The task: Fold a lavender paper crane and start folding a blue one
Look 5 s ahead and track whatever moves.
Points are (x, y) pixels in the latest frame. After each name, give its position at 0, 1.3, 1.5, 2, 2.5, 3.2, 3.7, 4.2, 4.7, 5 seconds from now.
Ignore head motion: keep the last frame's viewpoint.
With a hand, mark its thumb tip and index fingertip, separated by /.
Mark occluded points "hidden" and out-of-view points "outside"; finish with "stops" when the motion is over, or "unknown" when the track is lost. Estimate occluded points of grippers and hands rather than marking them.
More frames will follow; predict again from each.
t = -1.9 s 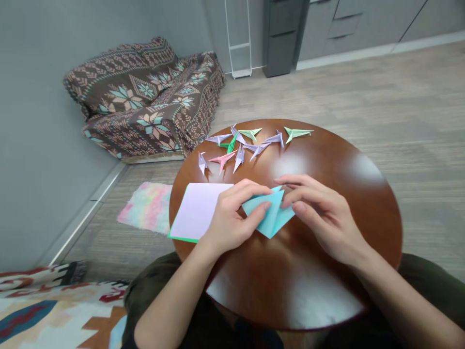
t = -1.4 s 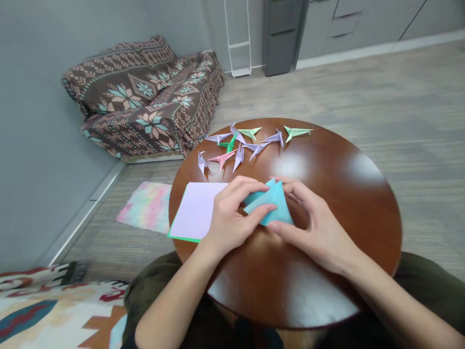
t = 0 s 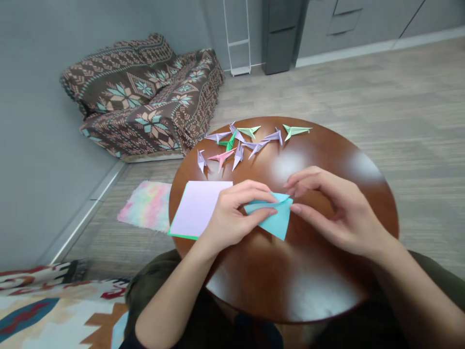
light blue origami paper: (275, 213) (284, 216) (289, 215) (290, 216) (290, 218) (290, 218) (293, 220) (288, 215) (290, 226) (289, 226)
left hand: (278, 211)/(279, 205) (274, 209)/(279, 187) (272, 205)/(276, 196) (275, 208)/(280, 197) (274, 210)/(283, 198) (273, 207)/(281, 195) (276, 210)/(283, 198) (275, 206)/(274, 195) (279, 208)/(277, 206) (285, 218)/(277, 211)
right hand: (292, 207)/(293, 205) (280, 201)/(278, 205) (282, 200)/(281, 204) (283, 200)/(286, 208) (283, 202)/(286, 210) (289, 197)/(292, 202) (288, 197)/(294, 204) (292, 196)/(294, 198) (284, 209)/(281, 217) (280, 212)/(279, 223)

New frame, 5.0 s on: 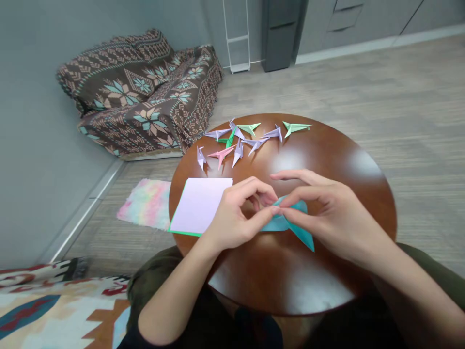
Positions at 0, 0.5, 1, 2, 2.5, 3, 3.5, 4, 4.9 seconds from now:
light blue origami paper: (289, 221) (287, 223) (286, 220) (285, 210) (290, 208) (289, 212) (286, 210) (278, 207) (270, 209)
left hand: (285, 213)/(277, 206) (282, 209)/(275, 212) (278, 207)/(276, 209) (272, 201)/(268, 206) (275, 208)/(273, 215) (270, 211)/(273, 216) (261, 203)/(262, 201) (273, 201)/(271, 190) (269, 200)/(270, 192)
right hand: (280, 207)/(279, 218) (277, 207)/(277, 219) (278, 206)/(275, 217) (280, 209)/(275, 216) (279, 207)/(276, 217) (283, 211)/(280, 222) (284, 208)/(282, 220) (284, 193)/(283, 192) (284, 199)/(283, 203)

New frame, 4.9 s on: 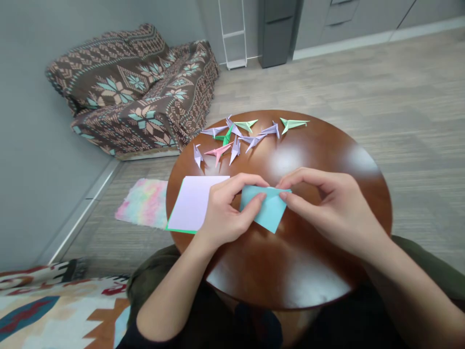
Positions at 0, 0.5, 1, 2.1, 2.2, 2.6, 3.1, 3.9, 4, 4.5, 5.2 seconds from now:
light blue origami paper: (267, 206) (258, 203) (263, 209) (267, 197) (267, 197) (267, 198) (269, 200) (263, 211) (261, 214) (275, 209) (280, 205)
left hand: (266, 196)/(267, 188) (273, 200)/(263, 175) (277, 206)/(267, 189) (266, 188)/(251, 190) (266, 189)/(250, 190) (266, 189)/(245, 192) (266, 192)/(263, 190) (271, 209)/(262, 213) (268, 211)/(259, 215) (260, 212)/(256, 213) (260, 207)/(258, 209)
right hand: (281, 196)/(280, 199) (277, 202)/(275, 208) (277, 204)/(278, 211) (276, 199)/(285, 205) (276, 199)/(285, 205) (275, 199)/(285, 206) (276, 200)/(284, 206) (271, 207)/(272, 215) (270, 208)/(271, 216) (282, 204)/(283, 211) (287, 200)/(289, 206)

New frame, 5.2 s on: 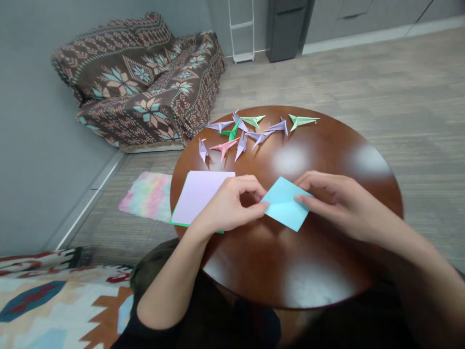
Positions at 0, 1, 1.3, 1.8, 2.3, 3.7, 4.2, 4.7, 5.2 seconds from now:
light blue origami paper: (287, 204) (290, 192) (272, 203) (274, 209) (270, 204) (282, 201) (292, 193) (283, 178) (283, 177)
left hand: (266, 205)/(264, 207) (275, 200)/(268, 196) (272, 201)/(271, 202) (272, 210)/(269, 212) (266, 204)/(262, 206) (264, 207)/(261, 210) (259, 204)/(261, 203) (261, 185)/(263, 186) (262, 182)/(261, 181)
right hand: (295, 199)/(296, 205) (300, 187)/(299, 193) (282, 197)/(283, 203) (276, 209)/(280, 217) (292, 204)/(294, 207) (297, 190)/(301, 196) (307, 182)/(310, 187) (294, 184)/(298, 190) (296, 183)/(300, 186)

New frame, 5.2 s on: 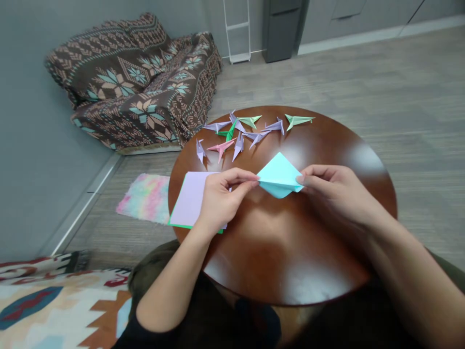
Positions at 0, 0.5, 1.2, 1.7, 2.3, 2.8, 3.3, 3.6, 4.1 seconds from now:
light blue origami paper: (280, 176) (270, 212) (275, 209) (274, 220) (270, 213) (272, 208) (267, 210) stops
left hand: (259, 182)/(258, 181) (280, 205)/(279, 190) (271, 186)/(275, 193) (284, 205)/(278, 203) (281, 204)/(274, 197) (274, 188)/(274, 189) (277, 195)/(273, 192) (280, 203)/(273, 194) (281, 201)/(269, 197)
right hand: (292, 182)/(297, 185) (279, 203)/(281, 198) (279, 199)/(283, 203) (277, 196)/(279, 201) (275, 203)/(279, 202) (281, 198)/(280, 202) (278, 200)/(276, 205) (279, 197)/(276, 201) (278, 195)/(280, 197)

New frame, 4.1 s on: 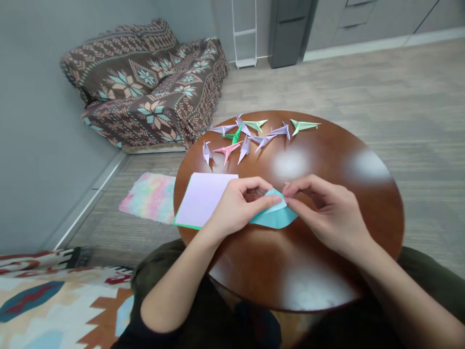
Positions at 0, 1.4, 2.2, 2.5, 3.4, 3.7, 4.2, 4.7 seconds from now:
light blue origami paper: (275, 210) (276, 212) (280, 209) (281, 213) (283, 215) (279, 213) stops
left hand: (289, 204)/(276, 200) (286, 198)/(277, 198) (285, 200)/(280, 201) (284, 203)/(282, 205) (290, 209)/(286, 210) (289, 208)/(287, 208) (291, 214)/(282, 211) (287, 207)/(282, 208)
right hand: (285, 199)/(286, 200) (282, 202)/(288, 202) (285, 198)/(286, 198) (285, 201)/(284, 203) (288, 209)/(284, 215) (287, 211)/(283, 217) (286, 206)/(283, 215) (281, 209)/(281, 220)

